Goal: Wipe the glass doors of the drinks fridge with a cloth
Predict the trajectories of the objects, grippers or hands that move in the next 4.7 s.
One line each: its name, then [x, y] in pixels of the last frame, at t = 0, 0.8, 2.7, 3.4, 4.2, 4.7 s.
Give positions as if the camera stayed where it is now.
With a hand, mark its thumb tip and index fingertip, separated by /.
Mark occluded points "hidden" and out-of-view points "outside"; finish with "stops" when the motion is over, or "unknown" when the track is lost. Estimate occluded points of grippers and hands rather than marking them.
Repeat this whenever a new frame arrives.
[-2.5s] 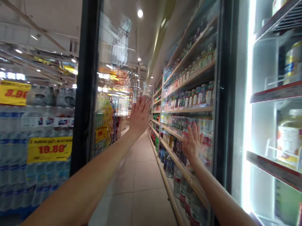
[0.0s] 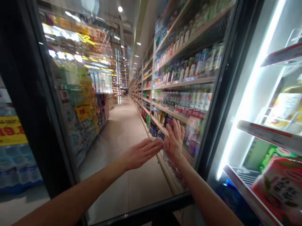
white wiping cloth: [155, 143] [70, 106] outside [91, 54] [113, 88] [160, 97]
left hand: [151, 150]/[161, 144] [90, 131]/[81, 109] [101, 37]/outside [116, 88]/[116, 65] [113, 111]/[92, 80] [114, 114]/[101, 90]
right hand: [167, 136]/[167, 124] [140, 131]/[137, 117] [146, 107]/[147, 92] [154, 113]/[155, 98] [106, 95]/[106, 79] [154, 107]/[156, 94]

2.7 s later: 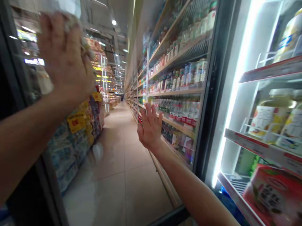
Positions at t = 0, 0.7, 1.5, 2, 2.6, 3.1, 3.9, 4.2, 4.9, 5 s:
white wiping cloth: [66, 35] [83, 83] [106, 109] [152, 113] [147, 126] [168, 127] [173, 123] [169, 114] [178, 103] [157, 114]
left hand: [94, 66]/[83, 33] [109, 109]/[108, 89] [106, 131]/[84, 105] [107, 133]/[93, 113] [108, 132]/[93, 114] [108, 132]/[94, 114] stops
right hand: [139, 123]/[139, 109] [147, 128]/[147, 114] [99, 117]/[99, 101] [146, 122]/[148, 111] [146, 135]/[141, 127] [162, 136]/[159, 128] [167, 130]/[163, 121] [170, 123]/[166, 113] [171, 114]/[170, 102] [158, 121]/[151, 114]

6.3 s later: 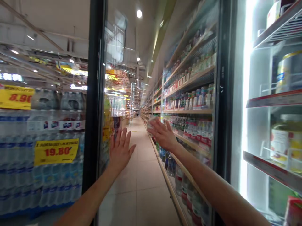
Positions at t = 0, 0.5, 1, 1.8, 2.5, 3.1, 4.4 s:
white wiping cloth: [154, 126] [136, 101] [171, 87] [169, 85] [121, 75] [133, 91] [153, 99]
left hand: [133, 144]/[130, 131] [120, 112]/[118, 102] [135, 98]/[126, 86] [171, 94]/[176, 86] [135, 85]/[136, 76] [138, 99]/[141, 89] [152, 103]/[159, 97]
right hand: [155, 132]/[147, 127] [139, 112]/[131, 105] [171, 97]/[166, 89] [173, 102]/[175, 90] [171, 106]/[173, 96] [169, 108]/[169, 98] [172, 109]/[171, 100]

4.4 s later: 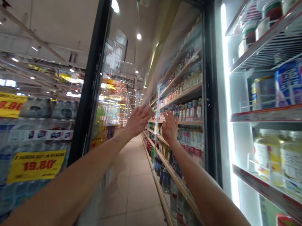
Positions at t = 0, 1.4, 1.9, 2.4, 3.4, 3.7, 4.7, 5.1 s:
white wiping cloth: [146, 112] [135, 108] [120, 107] [129, 107] [139, 110] [142, 111] [177, 115] [177, 117]
left hand: [144, 116]/[151, 111] [138, 115]/[144, 108] [131, 114]/[134, 105] [134, 115]/[138, 106] [144, 119]/[149, 110] [146, 120]/[145, 108] [140, 128]/[134, 113] [140, 129]/[136, 115]
right hand: [164, 122]/[163, 113] [164, 122]/[162, 114] [163, 122]/[162, 114] [164, 122]/[162, 114] [164, 122]/[163, 114] [150, 118]/[147, 108] [168, 118]/[168, 109] [167, 120]/[168, 111]

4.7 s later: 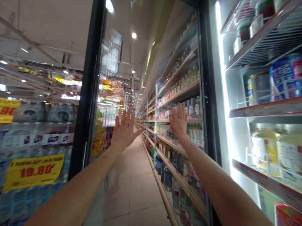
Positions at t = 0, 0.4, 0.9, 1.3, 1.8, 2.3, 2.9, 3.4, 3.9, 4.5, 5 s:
white wiping cloth: [177, 113] [177, 116] [183, 117] [187, 120] [177, 123] [165, 131] [175, 130] [169, 139] [165, 150] [180, 154] [177, 159]
left hand: [141, 128]/[134, 113] [141, 129]/[137, 115] [141, 129]/[137, 115] [140, 129]/[137, 116] [142, 136]/[142, 122] [146, 138]/[144, 124] [146, 148]/[145, 134] [145, 151]/[145, 137] [146, 159]/[145, 145] [146, 167]/[145, 152] [146, 167]/[145, 152]
right hand: [168, 117]/[168, 108] [168, 119]/[168, 110] [174, 118]/[177, 109] [178, 122]/[180, 113] [172, 127]/[174, 116] [163, 138]/[159, 129] [167, 137]/[169, 127] [164, 146]/[164, 135] [163, 158]/[160, 148] [173, 160]/[175, 150] [170, 168]/[171, 158]

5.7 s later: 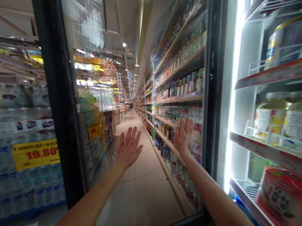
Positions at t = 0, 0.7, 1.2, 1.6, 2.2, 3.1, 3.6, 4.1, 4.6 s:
white wiping cloth: [184, 126] [190, 126] [193, 116] [165, 117] [163, 114] [176, 94] [139, 91] [110, 110] [92, 131]
right hand: [176, 131]/[179, 121] [182, 129]/[184, 119] [185, 120]/[188, 109] [156, 128]/[154, 117] [159, 120]/[154, 110] [167, 101]/[167, 90] [136, 102]/[131, 90] [112, 118]/[99, 112] [94, 142]/[81, 138]

